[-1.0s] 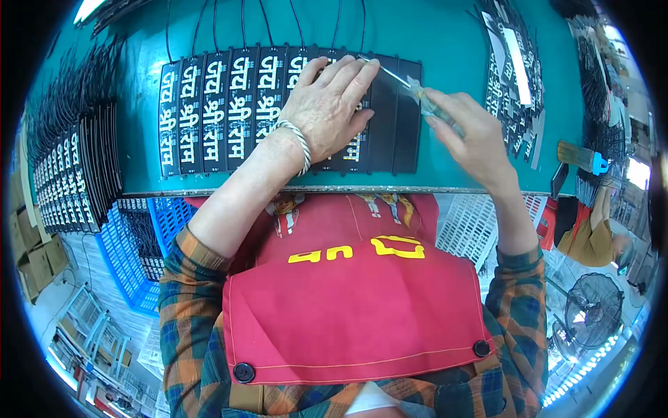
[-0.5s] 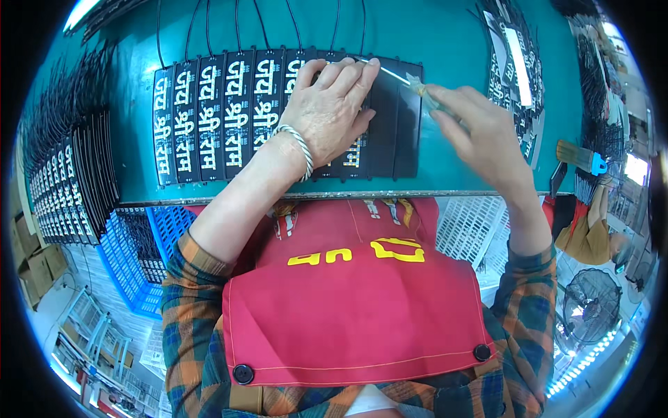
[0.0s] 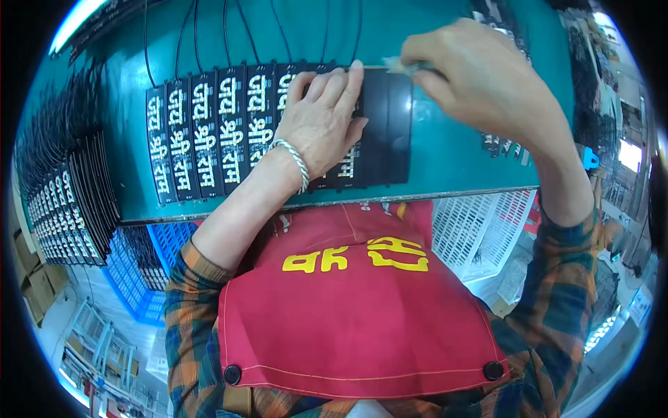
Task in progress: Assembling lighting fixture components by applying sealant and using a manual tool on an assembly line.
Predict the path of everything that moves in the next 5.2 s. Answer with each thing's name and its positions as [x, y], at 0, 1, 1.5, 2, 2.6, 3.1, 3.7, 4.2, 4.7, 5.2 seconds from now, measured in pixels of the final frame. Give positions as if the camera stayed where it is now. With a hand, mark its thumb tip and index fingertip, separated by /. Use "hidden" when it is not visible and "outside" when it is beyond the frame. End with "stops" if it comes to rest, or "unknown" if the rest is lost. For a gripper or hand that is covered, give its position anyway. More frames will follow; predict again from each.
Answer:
clear-handled screwdriver: [399, 66] [509, 37] [432, 53] [397, 70] [417, 100] [417, 92] [421, 85] [420, 84] [406, 65] [484, 43]
black circuit board with white lettering: hidden hidden [390, 97] [362, 124] stops
left hand: [356, 120]/[361, 63] [354, 129]/[359, 84] [347, 118]/[356, 78] [355, 119]/[363, 75] [370, 117]/[379, 79] [371, 117]/[386, 69] [372, 118]/[387, 65] [371, 118]/[387, 65] [370, 114]/[376, 57] [364, 124]/[374, 84]
right hand: [427, 71]/[418, 61] [498, 46]/[509, 38] [414, 60]/[424, 17] [379, 87]/[377, 47] [436, 126]/[432, 97] [438, 116]/[429, 91] [448, 108]/[431, 83] [449, 103]/[434, 84] [446, 84]/[438, 75] [483, 60]/[487, 53]

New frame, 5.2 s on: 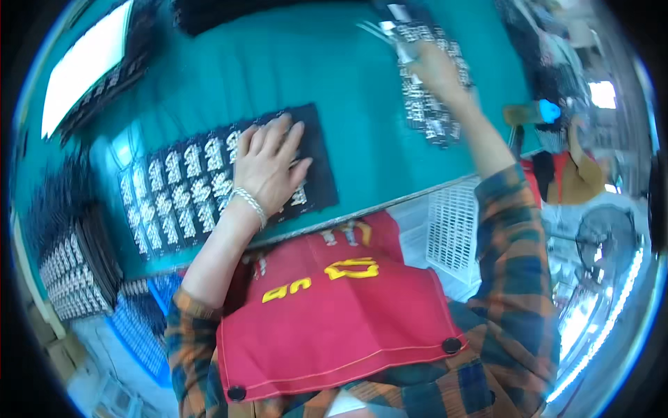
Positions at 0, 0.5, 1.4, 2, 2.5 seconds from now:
clear-handled screwdriver: [403, 48] [432, 37] [339, 121] [314, 104] [352, 130]
left hand: [303, 162]/[300, 124] [304, 161]/[298, 124] [312, 166]/[290, 118] [313, 171]/[308, 131] [320, 162]/[311, 122]
right hand: [405, 65]/[409, 56] [424, 52]/[430, 38] [326, 141]/[318, 88] [325, 144]/[319, 106] [372, 153]/[361, 128]

